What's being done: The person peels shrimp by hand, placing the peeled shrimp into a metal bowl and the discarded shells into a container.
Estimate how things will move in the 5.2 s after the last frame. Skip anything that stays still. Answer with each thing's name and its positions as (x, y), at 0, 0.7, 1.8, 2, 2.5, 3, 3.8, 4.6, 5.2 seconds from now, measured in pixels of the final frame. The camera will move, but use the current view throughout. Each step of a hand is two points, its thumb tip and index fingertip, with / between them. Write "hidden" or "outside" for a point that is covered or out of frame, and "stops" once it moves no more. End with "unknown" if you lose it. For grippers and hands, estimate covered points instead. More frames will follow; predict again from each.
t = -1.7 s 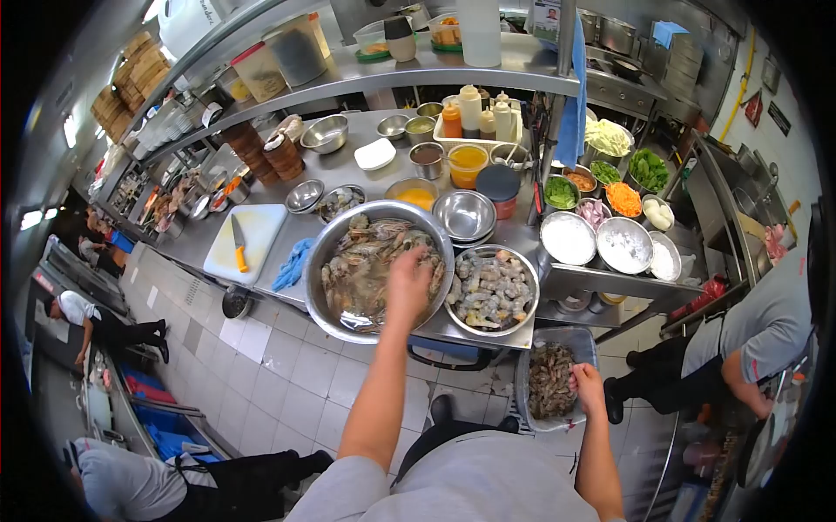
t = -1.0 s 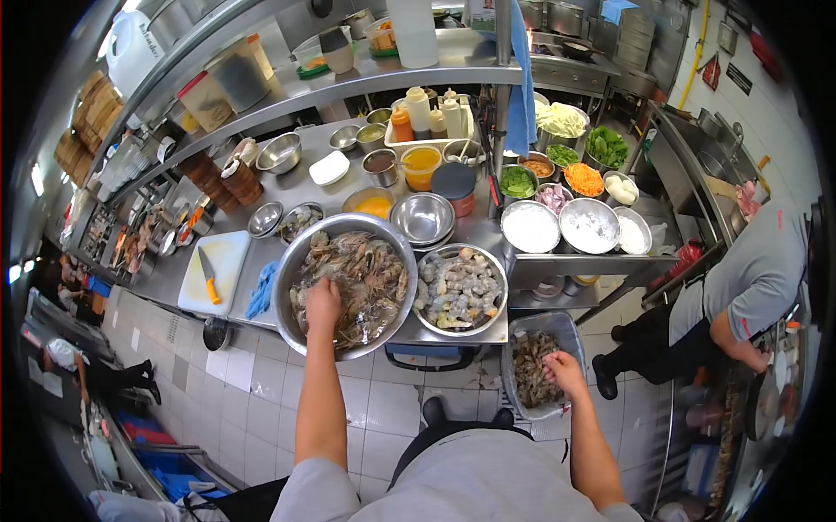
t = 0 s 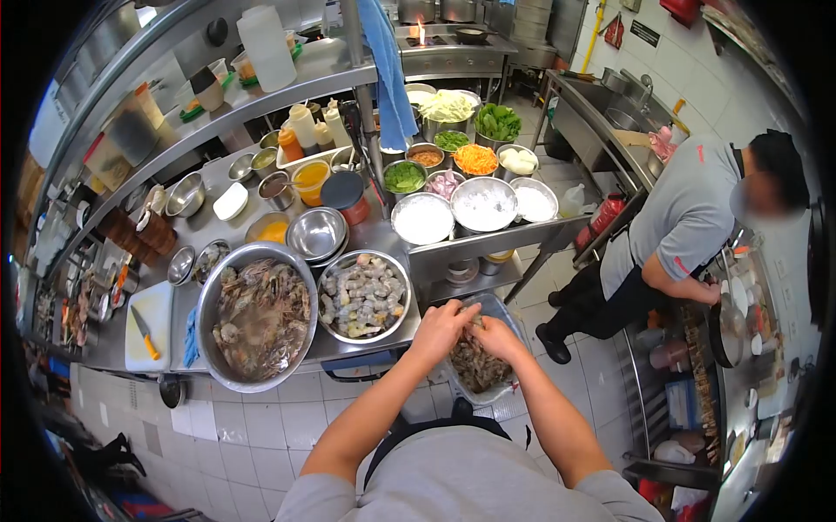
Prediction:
left hand: (460, 323)/(472, 302) (468, 333)/(471, 315) (472, 328)/(475, 306) (475, 328)/(473, 306) (479, 334)/(487, 306) (465, 339)/(472, 322) (472, 326)/(469, 326) (460, 320)/(457, 313) (467, 342)/(470, 324)
right hand: (468, 324)/(474, 328) (471, 328)/(474, 324) (495, 322)/(494, 311) (481, 323)/(482, 304) (491, 308)/(485, 309) (487, 315)/(489, 318) (476, 338)/(471, 316) (478, 327)/(470, 328) (480, 332)/(484, 333)

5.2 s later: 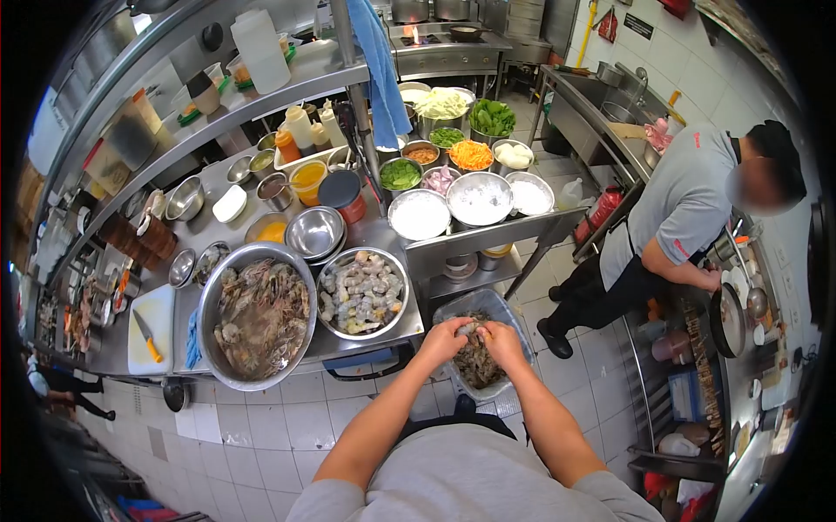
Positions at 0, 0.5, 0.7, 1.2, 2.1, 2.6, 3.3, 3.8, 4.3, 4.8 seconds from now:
raw grey shrimp: (468, 329) (422, 305) hidden hidden hidden hidden hidden hidden hidden hidden
raw grey shrimp: hidden hidden hidden hidden (276, 301) (452, 304) (475, 310) stops
left hand: (466, 336)/(469, 318) (420, 311)/(420, 299) (361, 294)/(352, 275) (263, 329)/(259, 320) (265, 307)/(256, 284) (431, 312)/(428, 286) (467, 309)/(470, 292) (474, 319)/(474, 299) (468, 324)/(476, 304) (475, 320)/(478, 294)
right hand: (479, 325)/(482, 326) (500, 346)/(505, 330) (500, 360)/(506, 342) (493, 356)/(492, 347) (411, 325)/(405, 304) (456, 310)/(449, 307) (476, 313)/(480, 311) (472, 314)/(479, 309) (476, 310)/(467, 312) (492, 311)/(493, 299)

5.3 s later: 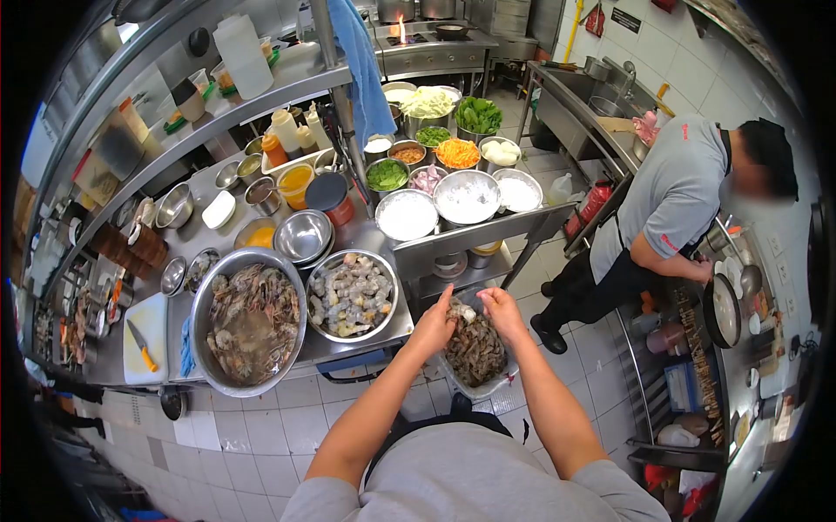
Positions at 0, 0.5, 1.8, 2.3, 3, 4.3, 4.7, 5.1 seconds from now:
raw grey shrimp: (462, 313) (458, 314) (456, 308) (452, 308) (455, 309) (435, 317) (445, 330) (434, 339)
left hand: (454, 318)/(448, 280) (450, 314)/(453, 308) (458, 303)/(448, 292) (454, 309)/(457, 310) (453, 314)/(452, 308) (423, 308)/(427, 301) (444, 319)/(448, 314) (439, 326)/(441, 327)
right hand: (482, 296)/(476, 293) (465, 318)/(461, 300) (466, 306)/(466, 302) (463, 311)/(462, 306) (459, 317)/(461, 315) (494, 309)/(492, 300) (459, 314)/(453, 303) (452, 326)/(452, 323)

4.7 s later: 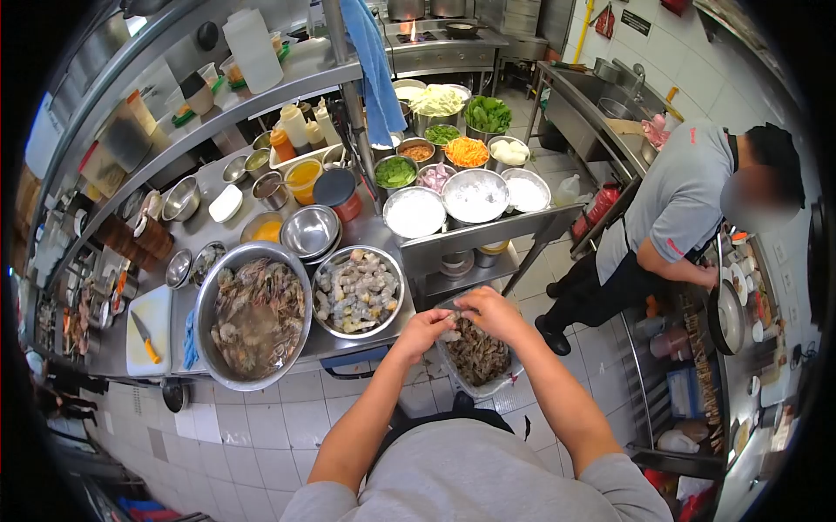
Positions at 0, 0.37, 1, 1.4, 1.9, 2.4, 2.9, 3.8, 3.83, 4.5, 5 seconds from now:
raw grey shrimp: (451, 329) (439, 337) (437, 331) (424, 330) (422, 328) (323, 332) (229, 330) hidden hidden hidden hidden
left hand: (450, 317)/(453, 312) (444, 324)/(446, 325) (440, 328)/(439, 320) (413, 324)/(421, 315) (420, 320)/(426, 316) (389, 325)/(393, 324) (213, 329)/(214, 322) (248, 326)/(235, 314) (250, 327)/(239, 316) (241, 313)/(235, 306) (350, 300)/(356, 290)
right hand: (465, 312)/(459, 302) (457, 325)/(457, 321) (462, 312)/(460, 318) (477, 321)/(480, 317) (427, 327)/(432, 322) (396, 351)/(398, 346) (460, 336)/(472, 336) (477, 334)/(481, 326) (475, 335)/(480, 326) (470, 326)/(471, 317) (393, 313)/(392, 268)

